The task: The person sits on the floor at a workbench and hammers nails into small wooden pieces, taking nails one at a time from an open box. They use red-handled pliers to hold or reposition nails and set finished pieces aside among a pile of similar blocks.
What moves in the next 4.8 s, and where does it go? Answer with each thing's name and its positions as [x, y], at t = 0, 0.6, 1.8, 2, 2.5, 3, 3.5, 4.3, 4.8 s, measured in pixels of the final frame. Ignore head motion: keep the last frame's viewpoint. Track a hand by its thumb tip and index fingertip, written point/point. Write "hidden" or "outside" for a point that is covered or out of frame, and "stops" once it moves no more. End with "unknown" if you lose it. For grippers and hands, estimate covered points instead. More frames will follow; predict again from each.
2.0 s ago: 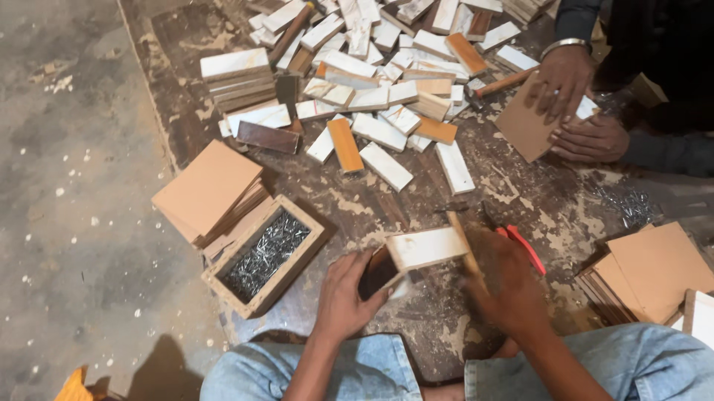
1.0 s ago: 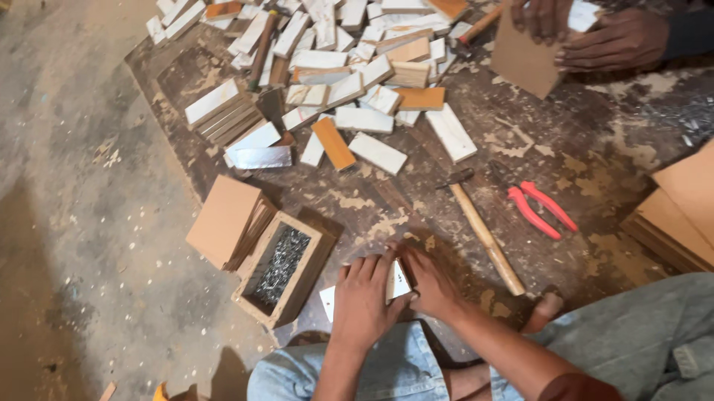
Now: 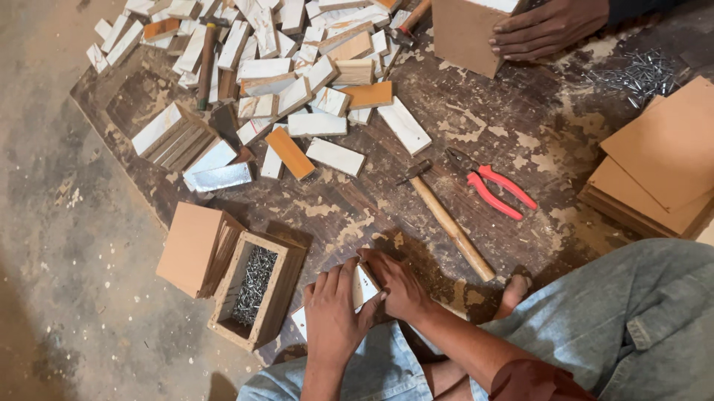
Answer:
wooden-handled hammer: [447, 221] [447, 221] [447, 221] [447, 221] [438, 217] [488, 294] [483, 319] [463, 314] [481, 327]
left hand: [386, 294]/[352, 258] [382, 296]/[347, 257] [380, 294]/[347, 259] [381, 292]/[349, 257] [268, 276]/[261, 267] [245, 287]/[239, 292] [367, 288]/[367, 279] [375, 285]/[356, 263] [377, 285]/[357, 259]
right hand: [359, 284]/[354, 247] [352, 275]/[352, 247] [361, 270]/[357, 243] [374, 269]/[361, 238] [447, 234]/[453, 196] [478, 307]/[479, 280] [493, 349]/[482, 318] [505, 362]/[487, 309] [508, 359]/[491, 311]

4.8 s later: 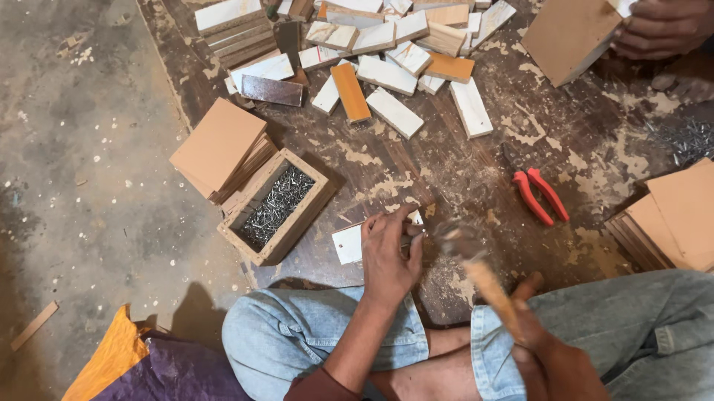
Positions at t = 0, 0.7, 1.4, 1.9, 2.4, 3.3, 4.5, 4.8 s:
wooden-handled hammer: [500, 303] [479, 289] [490, 221] [487, 294] [512, 289] [510, 252] [512, 193] [510, 206]
small wooden box with white sides and tan panel: [377, 237] [378, 236] [374, 239] [373, 240] [381, 235] [384, 236] [388, 184] [388, 184]
left hand: [417, 237]/[411, 205] [418, 237]/[409, 207] [414, 249]/[398, 203] [419, 249]/[402, 205] [423, 246]/[410, 204] [423, 250]/[413, 208] [304, 209]/[292, 187] [273, 201]/[274, 204]
right hand: [513, 339]/[510, 293] [508, 329]/[507, 287] [491, 260]/[498, 226] [499, 326]/[497, 283] [509, 339]/[503, 301] [529, 309]/[536, 267] [478, 174]/[501, 154] [502, 201]/[524, 168]

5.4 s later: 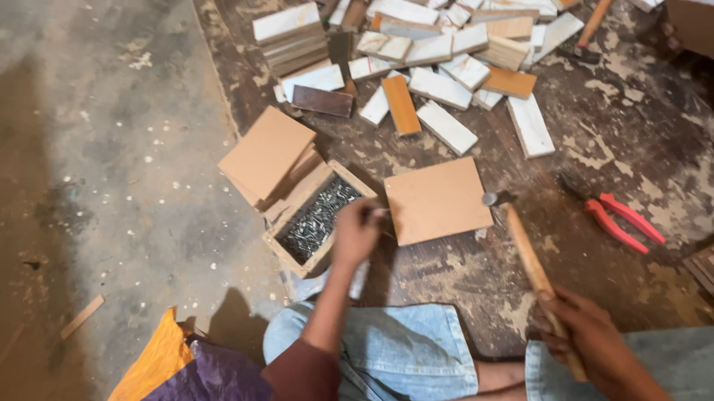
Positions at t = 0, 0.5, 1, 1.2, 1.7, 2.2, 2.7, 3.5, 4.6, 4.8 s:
wooden-handled hammer: [538, 278] [527, 285] [538, 290] [533, 293] [526, 258] [475, 190] [511, 210] [495, 258] [508, 259] [507, 229]
small wooden box with white sides and tan panel: [437, 202] [437, 202] [437, 202] [438, 203] [443, 184] [430, 187] [427, 181] stops
left hand: [381, 207]/[380, 203] [413, 208]/[408, 211] [460, 228]/[458, 224] [463, 229]/[471, 220] [458, 193]/[467, 184] [445, 198]/[447, 184] [464, 201]/[471, 190] [460, 201]/[456, 161] [449, 213]/[450, 202] [450, 207]/[448, 199]
right hand: [543, 287]/[533, 288] [527, 310]/[519, 307] [532, 323]/[535, 298] [532, 328]/[538, 302] [522, 296]/[529, 272] [465, 220]/[483, 194] [498, 232]/[508, 225] [504, 291]/[511, 287] [506, 270]/[507, 261] [507, 259]/[508, 268]

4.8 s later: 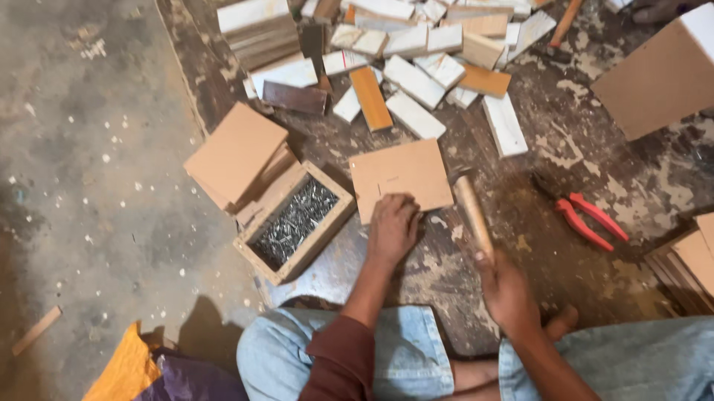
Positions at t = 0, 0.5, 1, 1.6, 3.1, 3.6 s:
wooden-handled hammer: [480, 228] [475, 238] [460, 251] [436, 259] [497, 222] [481, 212]
left hand: [425, 209]/[422, 200] [388, 208]/[381, 200] [388, 209]/[395, 200] [387, 209]/[378, 182] [398, 178]/[400, 162] [297, 256]/[279, 240]
right hand: [479, 258]/[480, 266] [473, 260]/[476, 278] [457, 272]/[463, 284] [450, 286]/[459, 288] [481, 237]/[498, 226] [450, 258]/[459, 237]

